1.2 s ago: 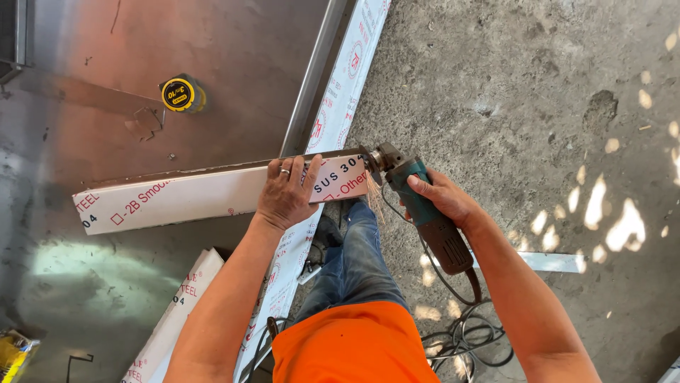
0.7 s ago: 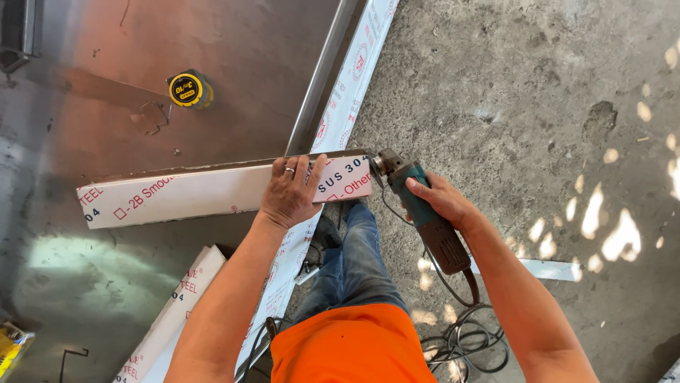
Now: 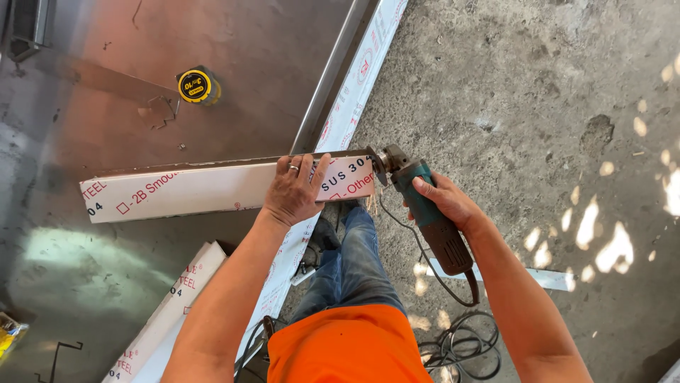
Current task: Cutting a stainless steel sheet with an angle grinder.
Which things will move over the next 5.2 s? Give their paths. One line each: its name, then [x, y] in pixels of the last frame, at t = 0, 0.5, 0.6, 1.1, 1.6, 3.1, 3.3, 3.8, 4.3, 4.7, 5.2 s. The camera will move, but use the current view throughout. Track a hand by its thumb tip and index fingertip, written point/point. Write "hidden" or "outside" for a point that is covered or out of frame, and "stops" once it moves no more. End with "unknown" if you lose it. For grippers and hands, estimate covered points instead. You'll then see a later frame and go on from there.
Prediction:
teal angle grinder: [428, 210] [430, 209] [431, 211] [434, 204] [447, 208] [390, 153] [401, 166] [391, 199] [392, 207] [425, 205] [395, 62]
stainless steel channel with white film: [228, 188] [230, 186] [229, 187] [236, 191] [235, 191] [211, 147] [212, 148] [218, 147] [219, 147] [211, 150] [201, 224]
left hand: [320, 196]/[326, 154] [321, 198]/[328, 157] [324, 192]/[327, 155] [324, 201]/[324, 159] [319, 203]/[320, 151] [295, 113]/[288, 99] [295, 113]/[289, 99] [297, 111]/[290, 96] [298, 109]/[291, 96] [298, 113]/[291, 102] [280, 198]/[270, 184]
right hand: [417, 180]/[408, 184] [413, 180]/[407, 182] [414, 186]/[410, 186] [421, 170]/[406, 186] [437, 180]/[419, 192] [365, 145]/[418, 116] [379, 159]/[422, 135] [369, 198]/[422, 168] [368, 204]/[420, 174] [404, 207]/[446, 165] [395, 47]/[393, 38]

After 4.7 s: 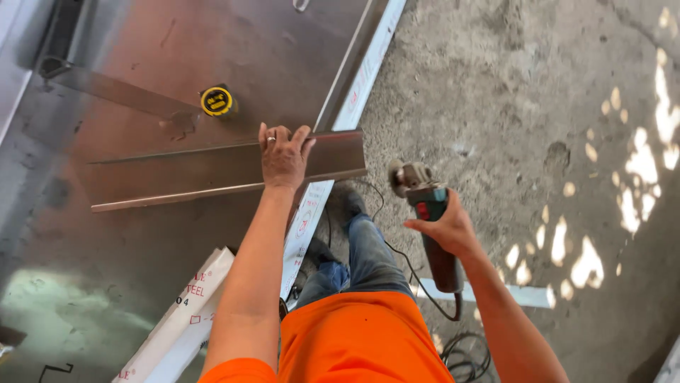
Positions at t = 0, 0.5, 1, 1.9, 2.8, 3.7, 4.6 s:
teal angle grinder: [430, 221] [406, 98] [364, 24] [363, 15] [297, 20] stops
stainless steel channel with white film: [228, 170] [211, 243] [221, 265] [221, 256] [195, 297] outside [241, 217]
metal try square with black handle: [93, 84] [93, 84] [93, 84] [93, 84] [93, 84] [116, 160] [94, 173]
left hand: [313, 140]/[307, 129] [293, 217]/[285, 203] [298, 250]/[284, 229] [260, 289]/[253, 268] [222, 302]/[214, 283] outside [205, 274]/[203, 266]
right hand: [408, 226]/[441, 189] [406, 87]/[400, 81] [364, 13]/[359, 18] [356, 13]/[359, 13] [277, 73]/[274, 52] [211, 150]/[193, 127] [251, 215]/[270, 206]

